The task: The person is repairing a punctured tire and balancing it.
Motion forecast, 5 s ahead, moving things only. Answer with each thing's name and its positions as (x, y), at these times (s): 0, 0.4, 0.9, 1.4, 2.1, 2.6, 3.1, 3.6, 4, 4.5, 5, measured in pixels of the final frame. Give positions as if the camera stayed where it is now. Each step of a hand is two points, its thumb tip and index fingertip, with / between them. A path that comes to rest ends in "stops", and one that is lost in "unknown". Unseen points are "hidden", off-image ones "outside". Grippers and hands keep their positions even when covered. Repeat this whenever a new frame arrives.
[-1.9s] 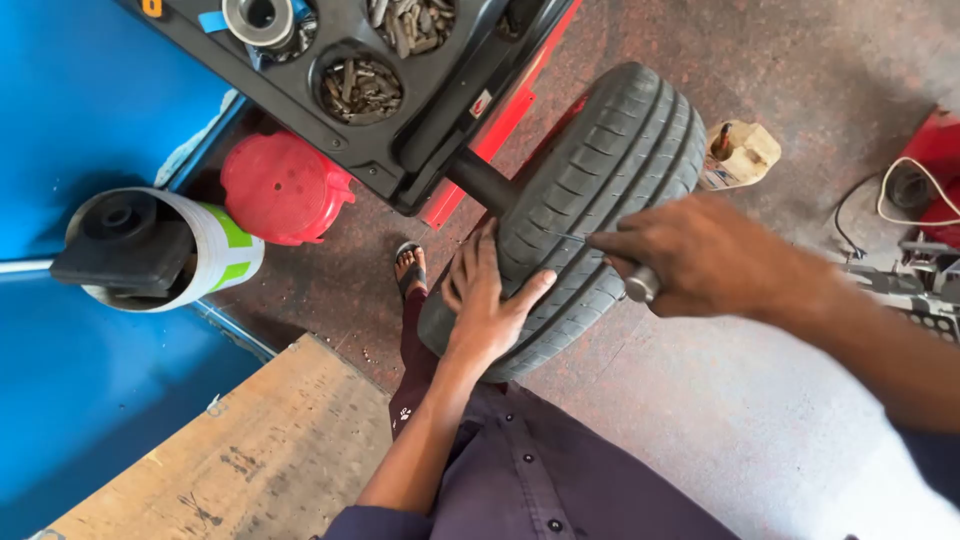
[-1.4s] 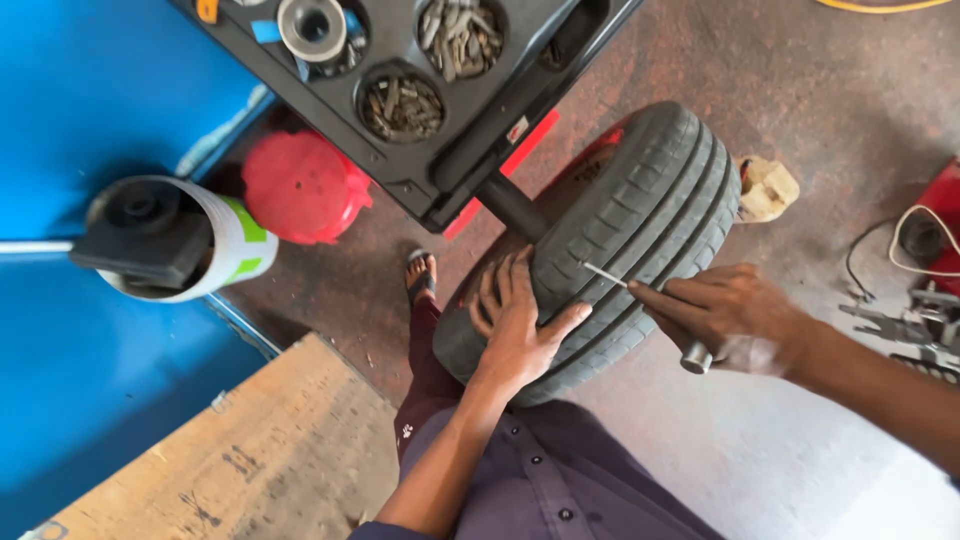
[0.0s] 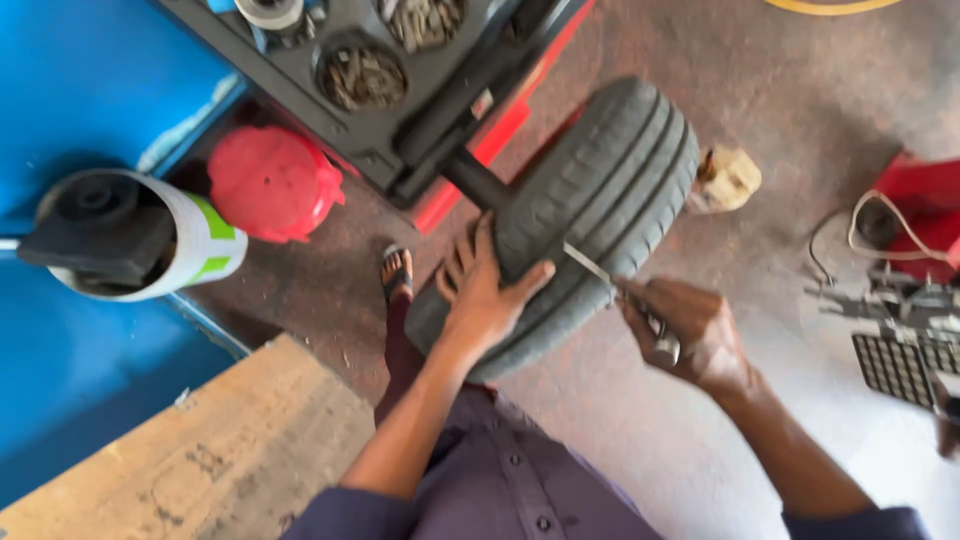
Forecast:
black car tire: (567, 228) (560, 229) (555, 215) (564, 228) (588, 223) (610, 234) (593, 229) (595, 228) (599, 231) (578, 226) (557, 211)
metal-capped screwdriver: (627, 297) (635, 276) (624, 270) (662, 289) (686, 300) (652, 284) (675, 336) (663, 308) (649, 287) (719, 301) (734, 337)
left hand: (553, 273)/(483, 214) (555, 271)/(485, 217) (553, 278)/(484, 227) (561, 271)/(493, 215) (583, 199)/(522, 173) (609, 189)/(549, 168) (608, 186)/(550, 176) (620, 176)/(556, 171) (620, 142)/(581, 148) (728, 246)/(690, 183) (720, 162)/(717, 103)
right hand: (626, 301)/(618, 281) (636, 285)/(624, 267) (645, 291)/(618, 270) (661, 294)/(657, 272) (685, 309)/(669, 284) (641, 289)/(650, 271) (668, 335)/(665, 311) (657, 309)/(663, 298) (628, 297)/(656, 275) (702, 316)/(719, 290) (721, 347)/(744, 320)

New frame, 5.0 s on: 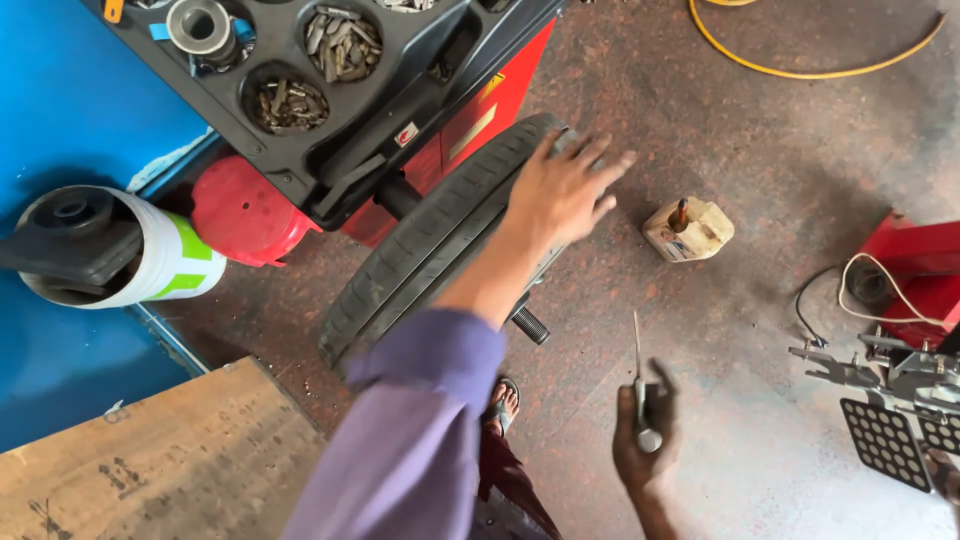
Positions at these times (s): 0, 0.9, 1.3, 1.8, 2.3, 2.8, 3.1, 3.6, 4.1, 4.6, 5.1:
black car tire: (453, 240) (455, 258) (466, 251) (464, 255) (455, 259) (462, 264) (460, 257) (443, 247) (438, 245) (435, 248) (430, 267)
metal-capped screwdriver: (641, 382) (558, 323) (550, 294) (561, 325) (542, 316) (655, 318) (553, 282) (552, 255) (562, 275) (528, 309) (536, 308)
left hand: (607, 199)/(606, 144) (434, 232)/(396, 207) (440, 197)/(412, 189) (440, 197)/(421, 193) (433, 204)/(415, 197) (595, 358)/(606, 304) (476, 301)/(467, 266) (456, 275)/(392, 220) (454, 279)/(389, 224) (406, 284)/(380, 240) (415, 283)/(387, 239)
right hand: (627, 392)/(652, 365) (560, 330)/(550, 304) (534, 308)/(545, 285) (560, 331)/(550, 308) (542, 317)/(531, 311) (647, 330)/(657, 302) (554, 293)/(545, 271) (568, 267)/(544, 253) (567, 282)/(546, 268) (531, 315)/(517, 298) (537, 316)/(522, 305)

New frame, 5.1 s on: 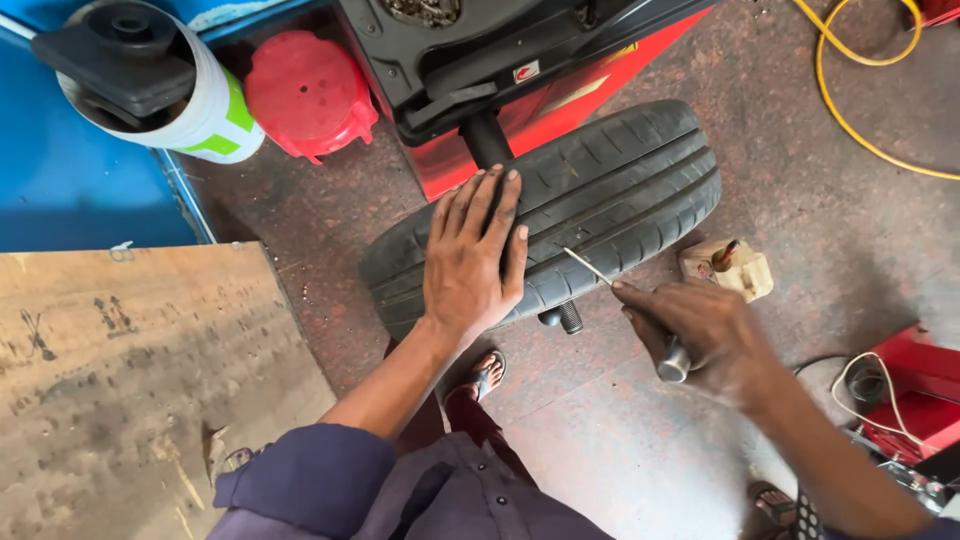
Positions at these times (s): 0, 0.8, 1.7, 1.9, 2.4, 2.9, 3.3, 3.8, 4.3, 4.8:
black car tire: (543, 219) (537, 211) (521, 223) (523, 220) (544, 215) (570, 227) (567, 210) (573, 218) (570, 215) (568, 204)
metal-capped screwdriver: (630, 300) (606, 278) (625, 366) (588, 336) (645, 313) (629, 305) (628, 325) (596, 301) (613, 336) (627, 322)
left hand: (520, 230)/(511, 174) (519, 225)/(513, 166) (518, 323)/(409, 227) (544, 309)/(441, 204) (571, 300)/(502, 184) (568, 320)/(542, 189) (575, 297)/(553, 172) (580, 253)/(571, 176) (554, 238)/(563, 179) (551, 233)/(564, 173)
right hand: (628, 309)/(617, 292) (605, 308)/(596, 275) (621, 351)/(627, 326) (584, 346)/(585, 323) (645, 313)/(639, 295) (612, 320)/(631, 295) (628, 335)/(630, 312) (571, 309)/(596, 291) (615, 343)/(618, 315) (631, 324)/(626, 302)

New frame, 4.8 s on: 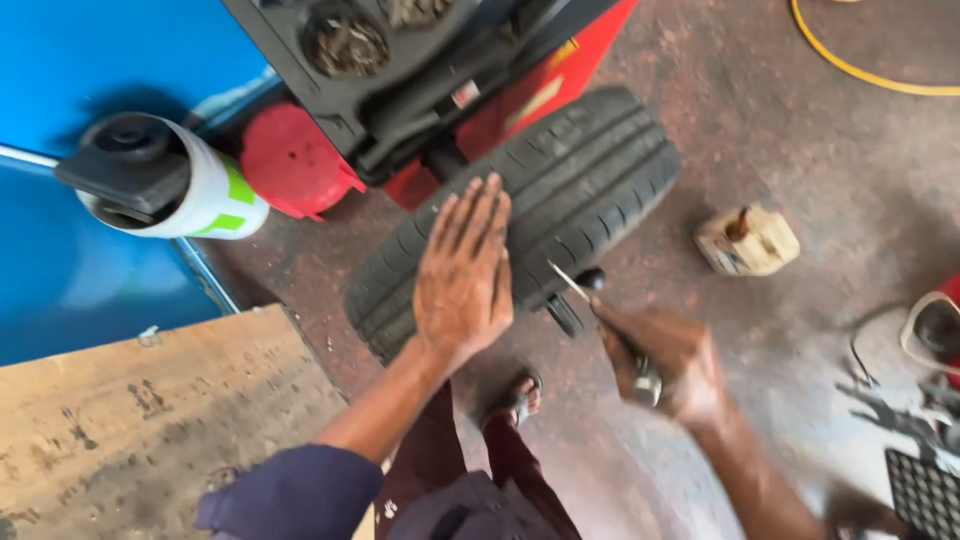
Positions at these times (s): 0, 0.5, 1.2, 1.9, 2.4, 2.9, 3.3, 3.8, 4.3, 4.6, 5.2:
black car tire: (511, 219) (520, 241) (502, 233) (503, 236) (498, 242) (477, 244) (477, 247) (473, 237) (478, 241) (482, 239) (477, 233)
metal-capped screwdriver: (606, 322) (595, 339) (598, 321) (708, 383) (620, 313) (585, 282) (597, 301) (585, 300) (590, 287) (621, 276) (591, 286)
left hand: (502, 251)/(500, 191) (528, 263)/(506, 200) (512, 263)/(499, 201) (613, 419)/(688, 407) (529, 327)/(433, 258) (530, 315)/(432, 240) (542, 330)/(448, 234) (533, 318)/(445, 231) (539, 321)/(455, 233) (540, 326)/(459, 233) (532, 318)/(451, 233)
right hand: (611, 324)/(600, 303) (576, 349)/(595, 321) (604, 324)/(588, 301) (691, 397)/(717, 371) (617, 325)/(617, 297) (596, 298)/(590, 266) (600, 315)/(588, 294) (595, 308)/(573, 284) (582, 308)/(569, 276) (626, 288)/(609, 265) (608, 295)/(590, 266)

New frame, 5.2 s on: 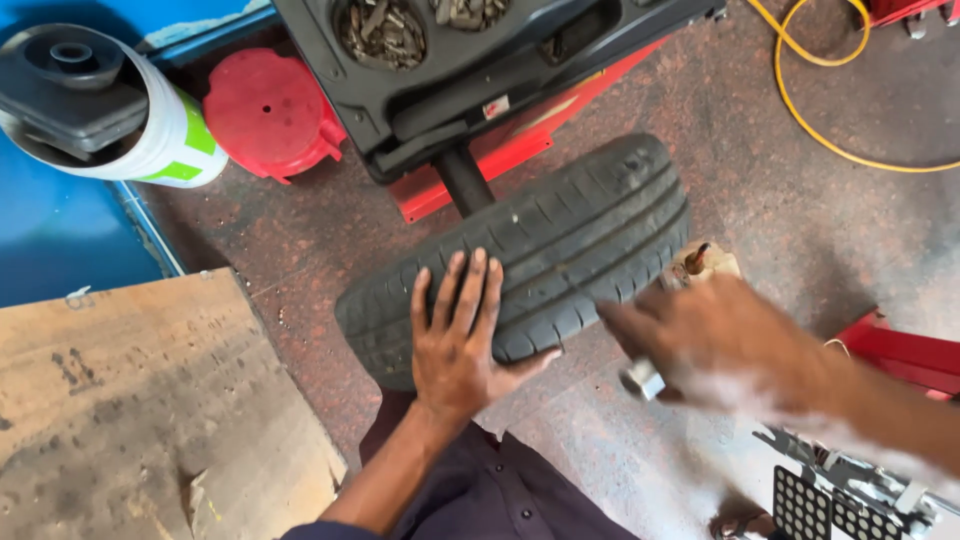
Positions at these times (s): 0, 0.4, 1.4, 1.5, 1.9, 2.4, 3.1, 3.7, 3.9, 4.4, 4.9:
black car tire: (513, 262) (518, 260) (506, 279) (494, 274) (498, 275) (503, 286) (504, 283) (502, 279) (501, 277) (507, 279) (497, 280)
metal-capped screwdriver: (618, 333) (624, 326) (570, 269) (568, 246) (494, 334) (518, 318) (606, 319) (600, 328) (596, 319) (587, 336) (596, 346)
left hand: (552, 352)/(491, 261) (555, 357)/(493, 268) (571, 352)/(511, 261) (571, 345)/(509, 260) (489, 376)/(372, 305) (531, 362)/(413, 283) (537, 358)/(419, 283) (541, 358)/(424, 281) (539, 357)/(423, 282) (539, 360)/(421, 284) (552, 343)/(437, 268)
right hand: (634, 345)/(619, 314) (618, 344)/(611, 317) (567, 286)/(567, 261) (562, 268)/(565, 243) (499, 358)/(494, 329) (519, 329)/(517, 304) (608, 329)/(592, 309) (593, 335)/(587, 311) (594, 326)/(593, 306) (588, 340)/(581, 323) (592, 358)/(586, 332)

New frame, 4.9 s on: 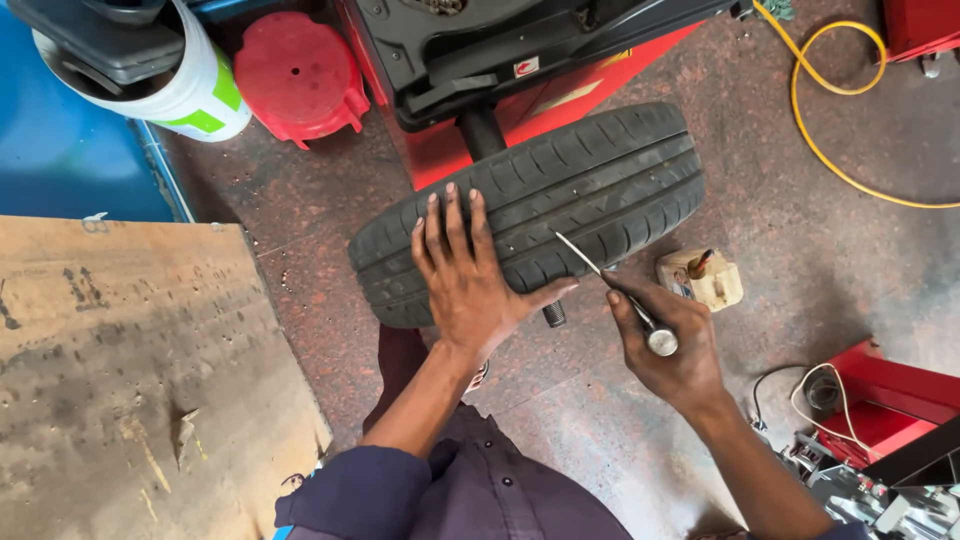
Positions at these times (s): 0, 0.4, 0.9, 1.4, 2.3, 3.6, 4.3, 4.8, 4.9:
black car tire: (526, 214) (525, 205) (537, 215) (537, 222) (544, 224) (558, 225) (578, 224) (572, 201) (580, 219)
metal-capped screwdriver: (615, 288) (582, 257) (599, 291) (612, 300) (604, 311) (728, 320) (677, 285) (695, 220) (708, 272)
left hand: (572, 284)/(471, 194) (572, 288)/(468, 194) (564, 300)/(465, 208) (569, 300)/(466, 211) (562, 305)/(481, 195) (638, 278)/(593, 167) (620, 210)/(588, 143) (610, 189)/(587, 128) (610, 193)/(582, 129)
right hand: (610, 300)/(607, 274) (600, 290)/(589, 250) (596, 311)/(590, 282) (611, 309)/(603, 282) (600, 311)/(600, 283) (715, 332)/(727, 310) (668, 303)/(677, 274) (680, 260)/(697, 236) (706, 279)/(714, 264)

